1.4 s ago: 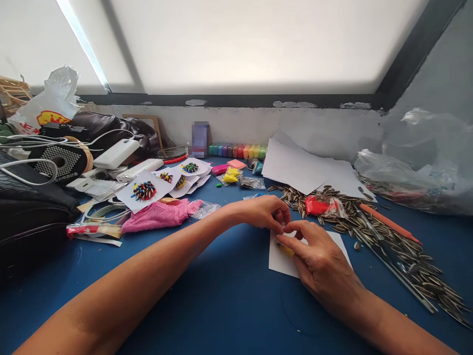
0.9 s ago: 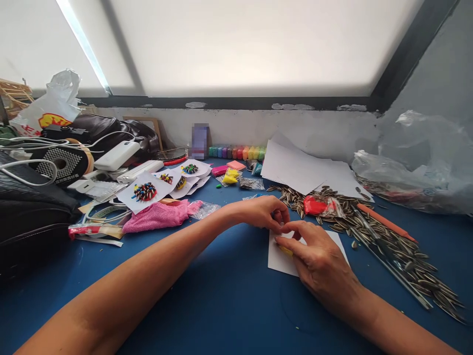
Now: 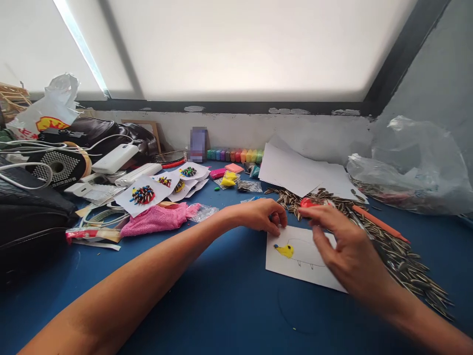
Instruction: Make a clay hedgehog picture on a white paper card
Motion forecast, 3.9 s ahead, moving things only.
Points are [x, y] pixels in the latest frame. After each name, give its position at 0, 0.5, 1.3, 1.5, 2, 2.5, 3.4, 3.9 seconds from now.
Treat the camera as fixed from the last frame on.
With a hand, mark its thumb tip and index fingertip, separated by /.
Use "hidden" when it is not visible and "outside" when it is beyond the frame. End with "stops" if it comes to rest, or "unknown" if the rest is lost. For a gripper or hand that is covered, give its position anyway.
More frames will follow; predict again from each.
small clear plastic bag of red clay: [310, 203] [310, 203] [317, 212] [318, 217] [330, 202] [331, 214] [318, 210] [319, 218]
left hand: [279, 236]/[284, 230] [277, 221]/[285, 220] [288, 219]/[292, 214] [290, 221]/[296, 218] [317, 207]/[309, 195] [317, 206]/[310, 210] [310, 210]/[310, 211] [316, 213]/[305, 217]
right hand: [314, 226]/[295, 215] [343, 210]/[341, 217] [322, 209]/[331, 217] [321, 210]/[329, 219] [345, 199]/[336, 208] [333, 208]/[328, 220] [328, 214]/[319, 209] [320, 223]/[310, 217]

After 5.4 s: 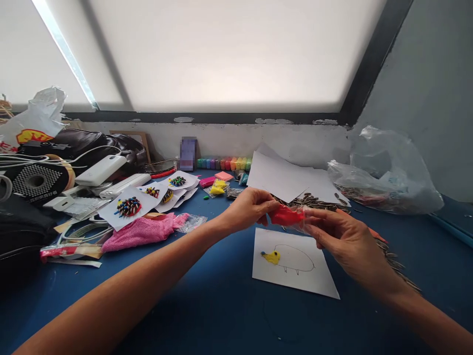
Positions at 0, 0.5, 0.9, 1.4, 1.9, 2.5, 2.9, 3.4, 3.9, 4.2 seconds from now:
left hand: [282, 203]/[281, 213] [284, 208]/[278, 216] [282, 210]/[275, 211] [284, 211]/[282, 209] [288, 203]/[287, 211] [287, 205]/[287, 208] [298, 220]/[297, 223] [304, 211]/[297, 222] [305, 232]/[306, 214] [298, 223]/[294, 226]
right hand: [302, 222]/[297, 211] [303, 220]/[303, 207] [301, 221]/[299, 210] [302, 221]/[300, 210] [306, 216]/[297, 207] [302, 221]/[298, 214] [300, 224]/[296, 212] [303, 229]/[293, 210] [300, 229]/[292, 218] [298, 230]/[289, 218]

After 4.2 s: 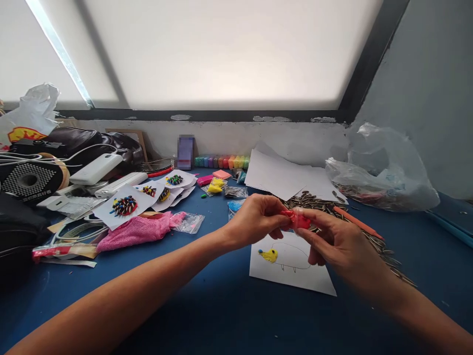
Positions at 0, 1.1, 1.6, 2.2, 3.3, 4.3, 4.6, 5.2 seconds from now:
small clear plastic bag of red clay: [291, 217] [294, 225] [292, 226] [293, 224] [308, 213] [304, 205] [297, 202] [290, 198]
piece of red clay: [302, 221] [306, 229] [310, 231] [308, 228] [319, 220] [332, 204] [346, 210] [345, 213]
left hand: [296, 221]/[292, 223] [301, 224]/[295, 224] [297, 215]/[283, 231] [291, 231]/[297, 235] [319, 211]/[311, 226] [302, 212]/[304, 208] [297, 209]/[299, 205] [290, 203]/[287, 199]
right hand: [296, 228]/[287, 215] [293, 233]/[291, 231] [297, 233]/[296, 235] [295, 231]/[291, 231] [306, 220]/[300, 216] [339, 197]/[331, 195] [341, 204]/[341, 199] [326, 199]/[318, 204]

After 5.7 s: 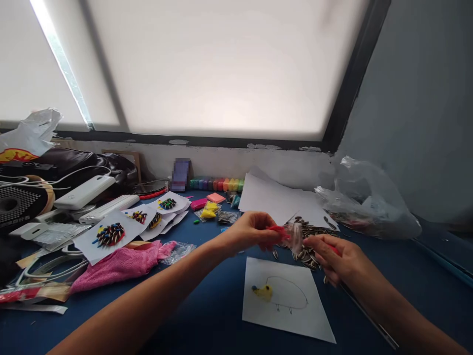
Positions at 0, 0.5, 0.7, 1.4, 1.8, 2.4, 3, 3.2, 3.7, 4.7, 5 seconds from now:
small clear plastic bag of red clay: [287, 236] [286, 245] [272, 233] [226, 220] [222, 222] stops
piece of red clay: [333, 249] [325, 259] [321, 254] [308, 251] [297, 252] [290, 255] [295, 250] [293, 253] [287, 252] [297, 261] [298, 260]
left hand: [288, 236]/[276, 234] [286, 228]/[279, 234] [266, 216]/[266, 221] [222, 214]/[231, 209] [312, 266]/[310, 261] [305, 258]/[296, 263] [310, 253]/[301, 254] [309, 256]/[299, 258] [307, 257]/[290, 256] [313, 267]/[297, 260] [309, 261]/[298, 264]
right hand: [304, 237]/[306, 254] [296, 247]/[297, 267] [301, 244]/[294, 251] [306, 248]/[295, 241] [300, 252]/[292, 253] [293, 258]/[288, 259] [305, 251]/[300, 268] [297, 260]/[296, 271] [296, 260]/[286, 266] [302, 252]/[295, 262] [303, 252]/[293, 252]

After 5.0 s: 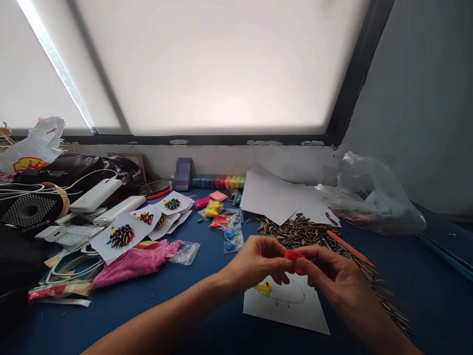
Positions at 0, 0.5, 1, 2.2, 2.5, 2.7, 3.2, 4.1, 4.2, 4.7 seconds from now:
piece of red clay: [294, 260] [294, 260] [294, 257] [290, 268] [292, 263] [292, 262] [290, 262] [286, 261] stops
left hand: [303, 263]/[294, 264] [299, 253]/[292, 261] [302, 263]/[295, 262] [306, 281]/[301, 286] [298, 259]/[298, 273] [299, 264]/[298, 265] [295, 257]/[289, 263] [298, 274]/[291, 266] [299, 273]/[288, 269] [300, 268]/[289, 268]
right hand: [298, 253]/[290, 252] [300, 254]/[287, 248] [295, 257]/[290, 269] [292, 261]/[289, 277] [293, 260]/[289, 259] [293, 263]/[292, 267] [287, 272]/[297, 283] [289, 266]/[291, 284] [290, 264]/[290, 282] [293, 260]/[288, 267]

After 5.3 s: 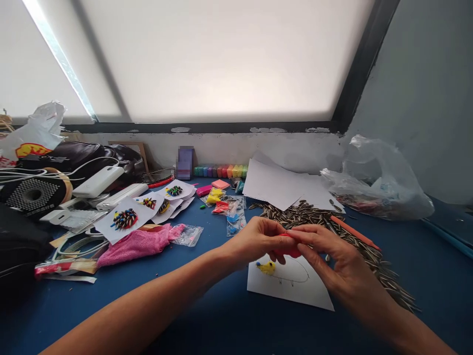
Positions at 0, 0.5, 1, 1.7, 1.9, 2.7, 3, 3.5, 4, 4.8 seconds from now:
piece of red clay: [290, 247] [286, 243] [290, 248] [295, 247] [292, 247] [293, 247] [293, 243] [295, 236] [295, 235] [297, 240]
left hand: [305, 241]/[295, 249] [311, 254]/[296, 253] [305, 235]/[295, 249] [308, 258]/[302, 254] [307, 258]/[298, 251] [307, 261]/[299, 260] [308, 256]/[295, 254] [299, 236]/[296, 243] [297, 235]/[293, 237] [301, 235]/[292, 240]
right hand: [294, 245]/[281, 234] [295, 249]/[277, 238] [297, 236]/[297, 249] [303, 233]/[294, 236] [299, 237]/[295, 246] [297, 245]/[283, 241] [297, 238]/[295, 249] [295, 239]/[296, 254] [293, 242]/[291, 248] [287, 245]/[282, 248]

